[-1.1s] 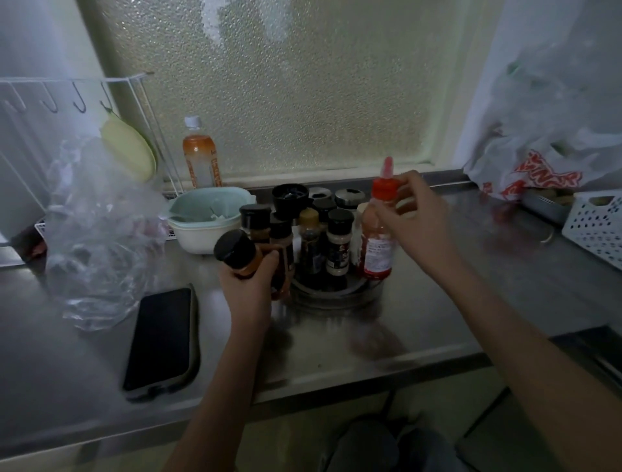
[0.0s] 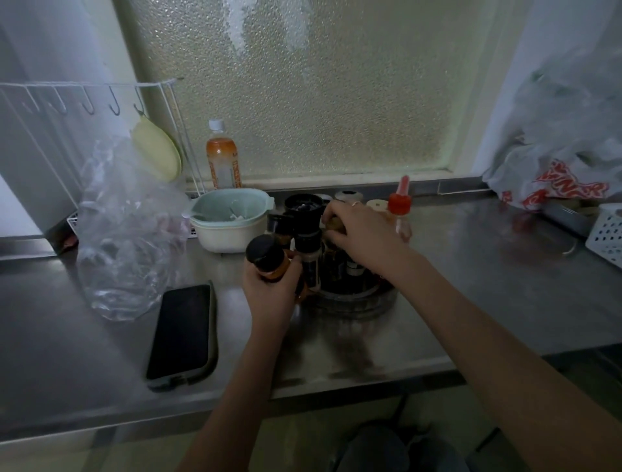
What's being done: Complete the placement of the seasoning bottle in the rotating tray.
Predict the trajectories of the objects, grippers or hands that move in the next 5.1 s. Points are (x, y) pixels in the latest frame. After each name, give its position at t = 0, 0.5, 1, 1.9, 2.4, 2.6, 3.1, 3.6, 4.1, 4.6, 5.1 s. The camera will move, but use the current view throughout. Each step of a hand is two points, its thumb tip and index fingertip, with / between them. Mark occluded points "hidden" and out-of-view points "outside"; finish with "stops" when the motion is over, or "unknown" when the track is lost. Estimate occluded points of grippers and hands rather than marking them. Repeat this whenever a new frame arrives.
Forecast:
orange spice bottle with black cap: (274, 265) (275, 266) (282, 272) (305, 270) (325, 256) (326, 256) (317, 256) stops
small yellow-capped bottle: (334, 248) (377, 274) (377, 274) (377, 274) (377, 274) (377, 274) (380, 266) (348, 258) stops
dark-labelled jar with black lid: (282, 232) (282, 232) (282, 232) (340, 218) (358, 249) (359, 252) (360, 253) (360, 253) (372, 250) (370, 251) (368, 255)
pale spice shaker with black cap: (356, 263) (356, 250) (363, 222) stops
slim spice shaker with black cap: (309, 259) (309, 259) (334, 247) (336, 231) stops
left hand: (293, 258)/(283, 256) (292, 260)/(291, 260) (306, 261)/(295, 256) (331, 262)/(318, 253) (339, 269)/(317, 247) (338, 272)/(316, 253) (325, 268)/(304, 251) (324, 276)/(308, 252) (324, 280)/(309, 251) (321, 280)/(302, 254) (324, 279)/(314, 279)
right hand: (324, 230)/(324, 217) (333, 236)/(337, 222) (326, 234)/(324, 208) (336, 207)/(341, 190) (340, 240)/(351, 215) (345, 248)/(346, 216) (364, 275)/(382, 245) (339, 272)/(349, 258) (338, 275)/(359, 273) (348, 285)/(356, 282) (351, 301)/(362, 303)

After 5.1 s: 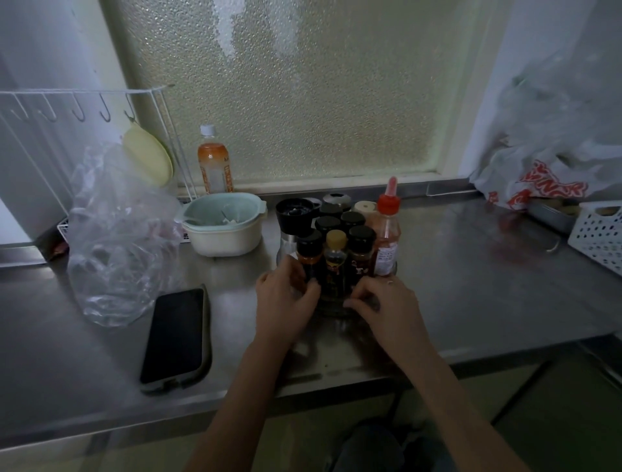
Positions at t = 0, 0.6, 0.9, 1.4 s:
orange spice bottle with black cap: (310, 259) (312, 231) (302, 214) (298, 208)
red-capped squeeze bottle: (384, 236) (365, 198) (346, 179) (340, 173)
small yellow-capped bottle: (335, 262) (332, 231) (320, 213) (315, 207)
dark-labelled jar with black lid: (359, 256) (350, 223) (336, 205) (330, 198)
pale spice shaker with black cap: (352, 222) (338, 197) (324, 183) (318, 178)
slim spice shaker with black cap: (326, 229) (322, 198) (311, 181) (309, 175)
clear round rotating tray: (336, 294) (331, 250) (318, 227) (315, 218)
left hand: (316, 280)/(306, 280) (329, 265)/(319, 261) (321, 244)/(311, 241) (318, 236)/(308, 233)
right hand: (343, 301)/(353, 303) (344, 258)/(353, 258) (334, 238)/(341, 236) (329, 229)/(332, 229)

